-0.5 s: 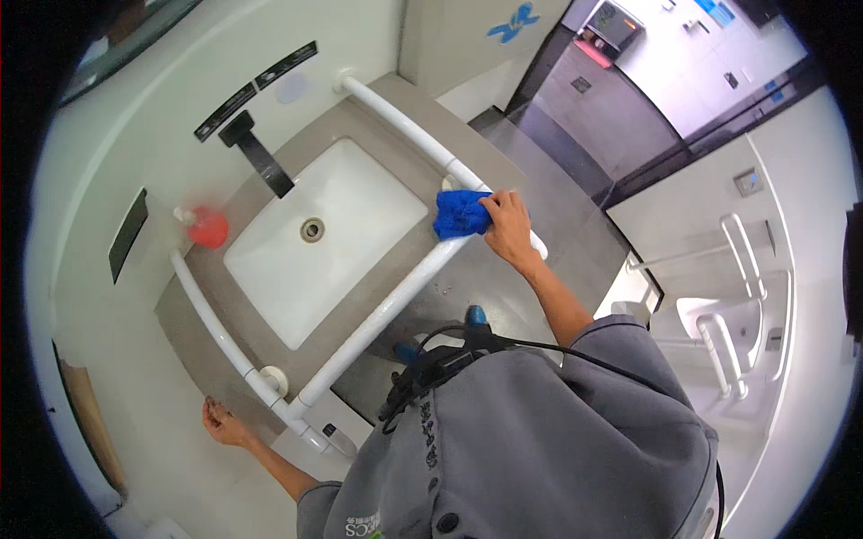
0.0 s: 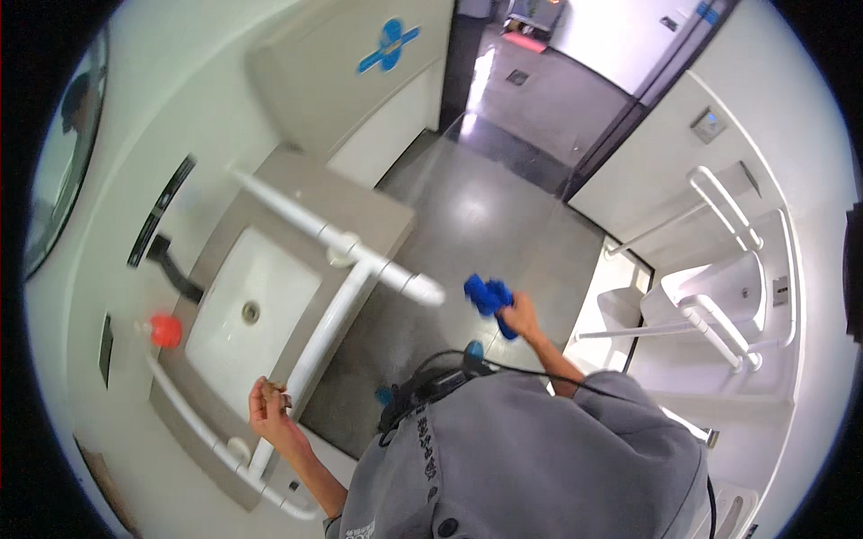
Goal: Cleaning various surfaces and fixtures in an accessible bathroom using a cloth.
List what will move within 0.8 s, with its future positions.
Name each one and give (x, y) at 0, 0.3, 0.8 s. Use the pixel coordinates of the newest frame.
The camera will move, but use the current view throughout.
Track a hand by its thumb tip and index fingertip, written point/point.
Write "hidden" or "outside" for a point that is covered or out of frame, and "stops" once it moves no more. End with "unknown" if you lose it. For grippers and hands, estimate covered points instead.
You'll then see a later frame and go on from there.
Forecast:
blue cloth: (491, 299) (557, 310) (547, 208)
clump of brown debris: (276, 396) (403, 274) (512, 162)
left hand: (268, 390)/(258, 378) (400, 267)/(395, 256) (508, 158)/(510, 155)
right hand: (504, 309)/(506, 305) (559, 317)/(560, 315) (550, 212)/(549, 211)

